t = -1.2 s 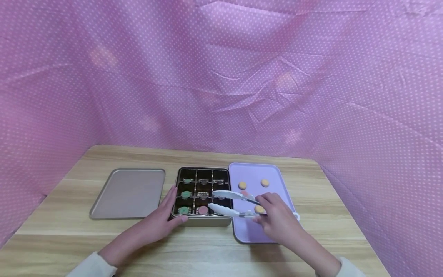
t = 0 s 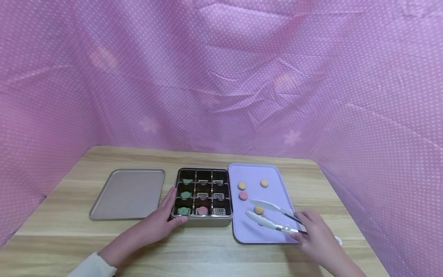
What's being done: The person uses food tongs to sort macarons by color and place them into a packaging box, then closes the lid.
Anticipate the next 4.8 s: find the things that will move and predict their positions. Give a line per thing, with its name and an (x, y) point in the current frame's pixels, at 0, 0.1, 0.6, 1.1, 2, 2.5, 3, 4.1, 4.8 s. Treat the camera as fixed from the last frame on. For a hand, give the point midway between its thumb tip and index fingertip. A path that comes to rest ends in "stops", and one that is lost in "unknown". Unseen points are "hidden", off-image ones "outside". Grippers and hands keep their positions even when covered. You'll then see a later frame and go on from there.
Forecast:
white and metal food tongs: (287, 222) (290, 224) (295, 231) (299, 234) (301, 234) (295, 223) (280, 207) (244, 194) (237, 191)
pink macaron: (262, 220) (262, 220) (262, 220) (262, 220) (262, 216) (257, 206) (243, 192) (209, 188) (203, 196)
right hand: (288, 223) (291, 226) (296, 233) (300, 235) (301, 234) (297, 225) (282, 209) (246, 197) (238, 193)

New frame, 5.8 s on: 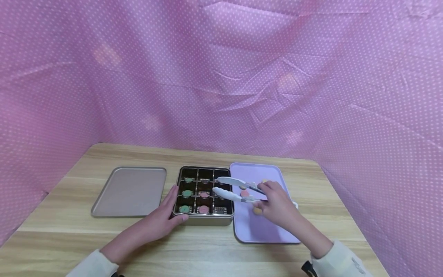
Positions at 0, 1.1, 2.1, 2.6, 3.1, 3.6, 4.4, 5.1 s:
white and metal food tongs: (249, 193) (278, 199) (283, 202) (283, 200) (279, 194) (266, 188) (243, 182) (239, 180)
pink macaron: (245, 193) (245, 193) (250, 194) (250, 191) (246, 183) (232, 177) (211, 176) (205, 181)
right hand: (252, 196) (279, 200) (285, 202) (285, 201) (281, 195) (267, 189) (244, 185) (240, 183)

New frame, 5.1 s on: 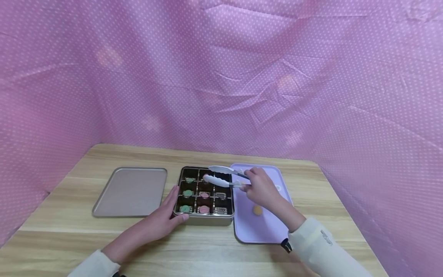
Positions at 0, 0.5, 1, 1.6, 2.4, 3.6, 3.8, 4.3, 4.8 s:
white and metal food tongs: (239, 179) (241, 180) (249, 180) (264, 184) (273, 196) (274, 198) (276, 197) (275, 196) (270, 199)
right hand: (239, 182) (241, 183) (249, 184) (266, 188) (273, 197) (274, 200) (276, 199) (276, 197) (272, 200)

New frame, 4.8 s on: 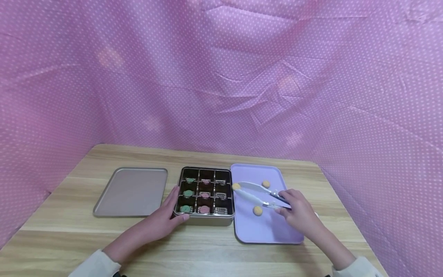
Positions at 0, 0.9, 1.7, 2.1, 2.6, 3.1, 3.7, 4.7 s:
white and metal food tongs: (271, 200) (265, 209) (264, 211) (265, 211) (271, 210) (284, 214) (294, 219) (295, 224)
yellow macaron: (236, 186) (227, 199) (224, 206) (222, 211) stops
right hand: (273, 201) (267, 210) (266, 211) (267, 211) (272, 211) (285, 214) (295, 220) (296, 225)

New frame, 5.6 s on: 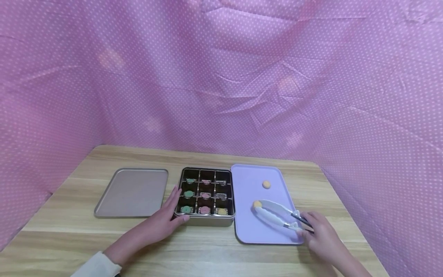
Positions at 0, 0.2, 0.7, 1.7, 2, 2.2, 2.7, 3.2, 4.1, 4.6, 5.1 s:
white and metal food tongs: (295, 220) (293, 216) (284, 206) (264, 198) (261, 197) (260, 196) (259, 196) (263, 196) (288, 197) (296, 197) (297, 197)
yellow macaron: (258, 205) (256, 200) (248, 192) (229, 187) (225, 188) (224, 188) (221, 196) stops
right hand: (295, 222) (293, 218) (286, 207) (265, 200) (262, 198) (260, 197) (259, 195) (264, 197) (290, 200) (298, 201) (297, 201)

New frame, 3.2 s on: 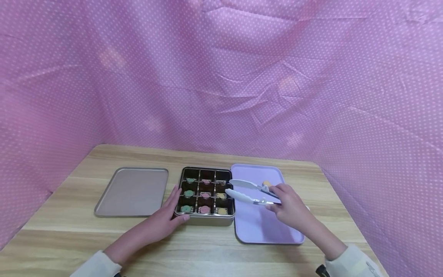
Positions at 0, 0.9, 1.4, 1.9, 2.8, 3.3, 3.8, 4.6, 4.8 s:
white and metal food tongs: (263, 195) (288, 197) (296, 197) (297, 197) (296, 198) (288, 194) (272, 189) (257, 186) (257, 184)
yellow macaron: (267, 183) (267, 183) (267, 183) (267, 183) (266, 184) (255, 180) (239, 175) (225, 174) (224, 173)
right hand: (264, 197) (290, 200) (298, 201) (297, 201) (296, 201) (287, 197) (271, 191) (257, 188) (256, 187)

